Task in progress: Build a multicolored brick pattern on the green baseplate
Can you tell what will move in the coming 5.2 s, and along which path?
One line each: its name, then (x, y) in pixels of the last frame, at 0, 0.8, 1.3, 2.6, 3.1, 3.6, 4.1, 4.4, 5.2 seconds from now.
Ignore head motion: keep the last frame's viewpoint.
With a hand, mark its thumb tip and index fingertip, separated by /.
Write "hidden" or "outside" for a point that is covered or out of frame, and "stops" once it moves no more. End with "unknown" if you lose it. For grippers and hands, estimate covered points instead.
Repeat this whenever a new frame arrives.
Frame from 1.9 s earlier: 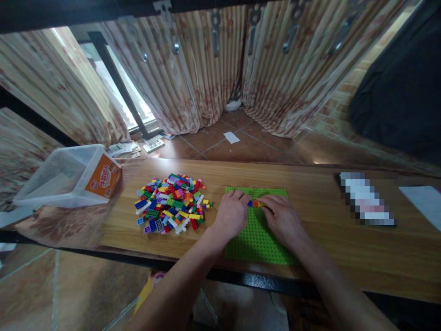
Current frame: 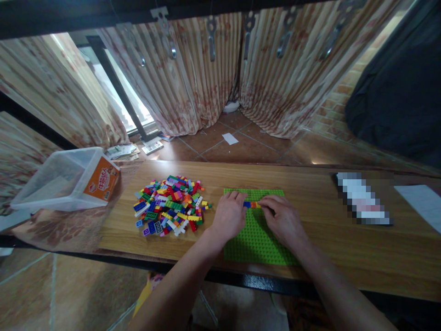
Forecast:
right hand: (263, 206)/(256, 207) (267, 205)/(258, 205) (267, 205)/(257, 204) (266, 204)/(261, 197) (261, 206)/(253, 201) stops

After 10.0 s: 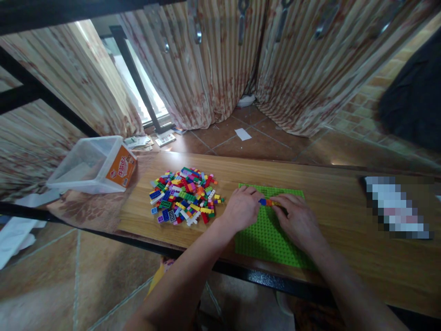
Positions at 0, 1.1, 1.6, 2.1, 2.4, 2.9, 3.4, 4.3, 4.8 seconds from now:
small purple brick: hidden hidden hidden (261, 199) (271, 201) (267, 205) stops
lime green brick: hidden hidden hidden (256, 195) (268, 196) (269, 196) (266, 201) (262, 209) (266, 200)
small teal-green brick: hidden hidden hidden (249, 182) (260, 189) (261, 189) (253, 194) hidden hidden
left hand: (259, 204)/(263, 202) (183, 203)/(194, 197) (193, 194)/(198, 189) (257, 189)/(251, 183) (269, 197)/(262, 188) (271, 197)/(265, 192) (273, 195)/(267, 197) (270, 198)/(266, 200) (261, 189)/(260, 193)
right hand: (273, 205)/(268, 202) (272, 207)/(267, 203) (270, 205)/(266, 203) (268, 203)/(266, 195) (263, 204)/(267, 195) (265, 203)/(265, 201) (265, 204)/(262, 199) (263, 209)/(261, 205) (270, 200)/(267, 193)

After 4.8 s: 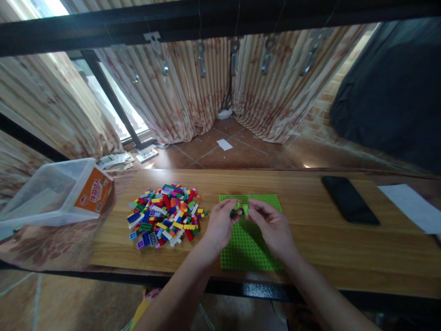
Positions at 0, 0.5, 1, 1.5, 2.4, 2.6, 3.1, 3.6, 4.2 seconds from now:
small purple brick: (246, 214) (248, 213) (250, 211) (236, 219) (211, 228) (211, 228) hidden hidden hidden
lime green brick: (245, 210) (247, 207) (245, 208) (229, 210) (203, 214) stops
small teal-green brick: hidden hidden hidden hidden hidden hidden (233, 211) (264, 209) (238, 218)
dark green brick: (238, 206) (235, 208) (232, 210) (202, 203) (194, 202) (193, 201) hidden hidden hidden
left hand: (240, 200)/(240, 203) (255, 209)/(249, 210) (253, 208)/(249, 211) (216, 208)/(212, 208) (199, 215)/(203, 209) (209, 201)/(210, 202) (226, 186)/(241, 192) (234, 205)/(235, 211) (230, 216)/(237, 218)
right hand: (249, 210)/(247, 203) (250, 209)/(248, 206) (252, 210)/(250, 206) (235, 222)/(232, 221) (216, 232)/(209, 230) (221, 231)/(213, 228) (233, 219)/(235, 202) (264, 204)/(261, 199) (239, 218)/(240, 214)

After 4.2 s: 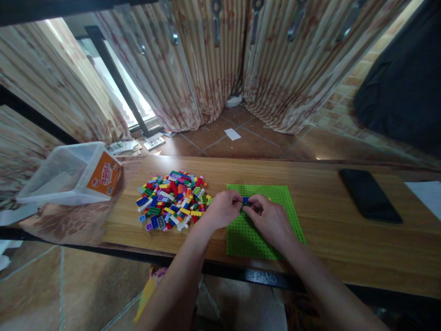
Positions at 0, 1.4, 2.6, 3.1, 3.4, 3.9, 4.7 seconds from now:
left hand: (237, 205)/(244, 207) (242, 209)/(245, 203) (241, 209)/(244, 206) (243, 209)/(240, 198) (249, 210)/(242, 200) (248, 210)/(240, 199) (243, 213)/(242, 202)
right hand: (246, 207)/(247, 203) (249, 212)/(244, 207) (247, 213)/(245, 205) (264, 199)/(261, 198) (263, 200)/(259, 200) (260, 201)/(255, 201) (254, 207)/(244, 203)

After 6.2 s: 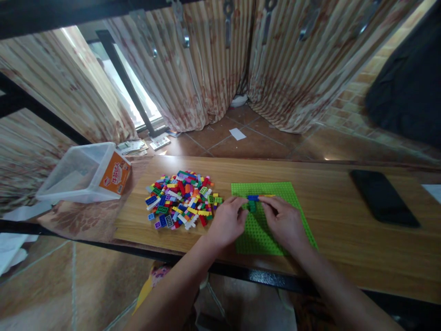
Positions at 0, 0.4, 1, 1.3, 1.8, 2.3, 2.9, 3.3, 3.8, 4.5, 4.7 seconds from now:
small purple brick: hidden hidden hidden (225, 212) (225, 212) (232, 201) (259, 201) (255, 214) stops
left hand: (245, 211)/(250, 205) (253, 210)/(253, 200) (254, 210)/(253, 202) (216, 205)/(224, 200) (216, 208)/(224, 203) (230, 207)/(236, 210) (259, 206)/(261, 203) (244, 207)/(245, 209) (247, 213)/(248, 214) stops
right hand: (263, 203)/(256, 200) (267, 200)/(260, 198) (263, 204)/(257, 201) (263, 201)/(257, 199) (261, 203)/(255, 201) (266, 198)/(259, 196) (260, 204)/(256, 200) (258, 216)/(252, 216) (255, 215)/(252, 215) (257, 213)/(254, 211) (256, 214)/(253, 211)

